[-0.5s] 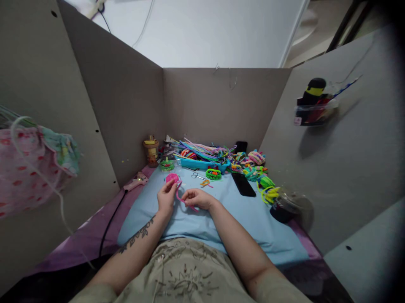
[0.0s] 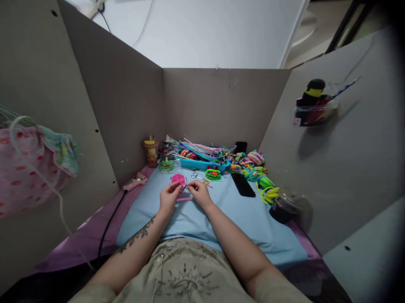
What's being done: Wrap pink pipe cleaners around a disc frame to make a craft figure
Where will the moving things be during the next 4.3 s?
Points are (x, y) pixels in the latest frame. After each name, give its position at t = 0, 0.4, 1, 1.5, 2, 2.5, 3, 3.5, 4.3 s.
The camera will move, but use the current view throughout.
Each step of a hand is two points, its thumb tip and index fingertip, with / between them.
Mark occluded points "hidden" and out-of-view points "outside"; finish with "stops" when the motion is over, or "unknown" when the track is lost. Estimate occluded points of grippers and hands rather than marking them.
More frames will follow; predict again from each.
right hand: (188, 187)/(188, 188) (189, 186)/(186, 185) (190, 186)/(187, 185) (188, 185)/(190, 183) (188, 184)/(190, 184) (188, 184)/(189, 187) (190, 184)/(191, 189) (183, 193)/(182, 189) (187, 185)/(189, 186)

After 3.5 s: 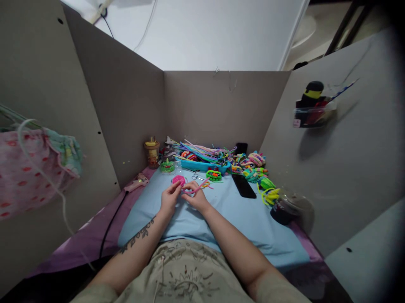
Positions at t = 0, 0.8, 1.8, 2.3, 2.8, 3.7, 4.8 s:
pink woven pipe cleaner disc: (178, 181) (182, 182) (187, 180) (190, 178) (191, 168) (204, 143) (205, 140)
left hand: (183, 186)/(181, 181) (185, 188)/(184, 185) (187, 185)/(185, 185) (188, 182)/(185, 178) (193, 173)/(193, 178) (203, 149)/(204, 146) (205, 144)/(206, 143)
right hand: (183, 194)/(183, 190) (188, 187)/(189, 187) (194, 179)/(195, 180) (195, 176)/(196, 182) (196, 168)/(197, 175) (208, 141)/(207, 146) (207, 140)/(209, 146)

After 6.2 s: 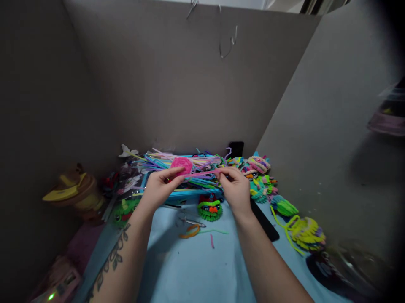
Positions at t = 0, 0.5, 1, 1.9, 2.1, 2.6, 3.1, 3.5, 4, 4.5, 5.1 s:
pink woven pipe cleaner disc: (182, 167) (191, 169) (193, 171) (184, 161) (177, 159) (184, 162) (193, 167) (195, 169) (196, 170) (199, 170) (186, 166)
left hand: (185, 178)/(185, 168) (192, 181)/(193, 171) (194, 183)/(196, 173) (189, 176)/(188, 165) (183, 171)/(178, 161) (191, 174)/(185, 163) (198, 181)/(196, 171) (199, 183)/(198, 174) (200, 184)/(199, 177) (199, 185)/(202, 177) (192, 174)/(191, 166)
right hand: (218, 172)/(214, 173) (214, 172)/(219, 172) (211, 173)/(212, 173) (198, 183)/(208, 170) (187, 198)/(186, 183) (202, 180)/(200, 181) (204, 177)/(204, 177) (207, 177)/(207, 174) (205, 177)/(205, 177) (204, 179)/(206, 183) (193, 186)/(195, 182)

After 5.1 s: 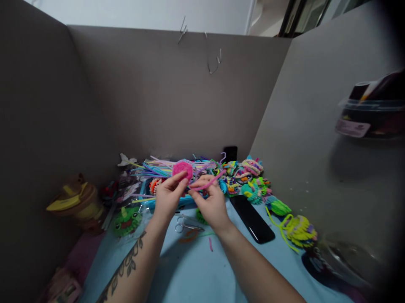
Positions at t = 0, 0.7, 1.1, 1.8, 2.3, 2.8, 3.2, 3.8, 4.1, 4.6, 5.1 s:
pink woven pipe cleaner disc: (182, 172) (187, 174) (191, 176) (193, 179) (194, 181) (203, 169) (200, 171) (199, 171) (197, 172) (190, 183) (196, 176)
left hand: (188, 179)/(187, 172) (190, 183)/(189, 177) (193, 188)/(193, 183) (194, 188)/(194, 184) (191, 187)/(194, 181) (196, 186)/(194, 180) (198, 185)/(195, 188) (187, 182)/(169, 165) (182, 178)/(176, 169) (190, 180)/(179, 168) (187, 179)/(173, 163)
right hand: (189, 190)/(191, 187) (197, 183)/(198, 181) (197, 182)/(200, 189) (207, 176)/(206, 176) (202, 181)/(203, 184) (210, 174)/(211, 176) (205, 177)/(209, 178) (207, 177)/(210, 178) (205, 177)/(208, 179) (198, 184)/(199, 186) (205, 177)/(207, 181)

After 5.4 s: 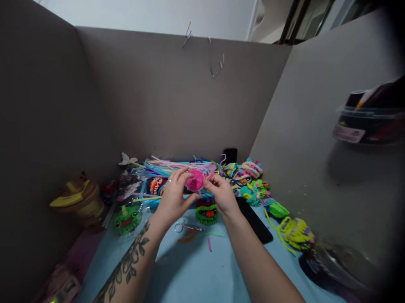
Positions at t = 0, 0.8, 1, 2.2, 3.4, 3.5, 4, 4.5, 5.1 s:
pink woven pipe cleaner disc: (195, 180) (188, 184) (187, 184) (189, 186) (182, 183) (179, 181) (183, 186) (186, 188) (188, 192)
left hand: (197, 194)/(195, 176) (189, 192)/(195, 175) (188, 193)/(194, 176) (194, 192)/(196, 179) (188, 181)/(183, 179) (184, 178)/(179, 177) (190, 183)/(186, 180) (193, 186)/(189, 182) (197, 195)/(192, 189)
right hand: (204, 179)/(206, 184) (206, 179)/(205, 179) (208, 178)/(209, 172) (201, 186)/(200, 188) (203, 187)/(194, 184) (203, 188)/(194, 185) (206, 186)/(203, 187) (198, 190)/(198, 185) (199, 190)/(197, 189)

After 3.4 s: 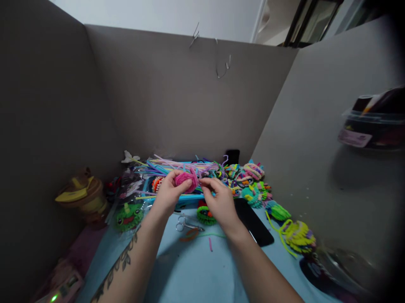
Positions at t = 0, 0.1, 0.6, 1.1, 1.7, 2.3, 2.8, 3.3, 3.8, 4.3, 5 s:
pink woven pipe cleaner disc: (185, 182) (183, 180) (187, 184) (190, 187) (192, 191) (196, 184) (200, 174) (200, 175) (201, 173) (200, 178) (200, 178)
left hand: (192, 180)/(186, 178) (188, 177)/(182, 175) (194, 182)/(190, 179) (197, 186)/(192, 181) (201, 194)/(195, 188) (195, 185)/(191, 169) (201, 184)/(189, 175) (201, 183)/(191, 173) (197, 179)/(191, 173) (197, 181)/(187, 177) (194, 180)/(186, 171)
right hand: (206, 187)/(197, 183) (207, 188)/(198, 184) (211, 185)/(207, 186) (202, 189)/(202, 184) (203, 190)/(201, 188) (206, 186)/(207, 191) (206, 181)/(207, 186) (207, 180)/(208, 188) (206, 179)/(206, 181) (204, 182)/(202, 184) (206, 181)/(207, 177)

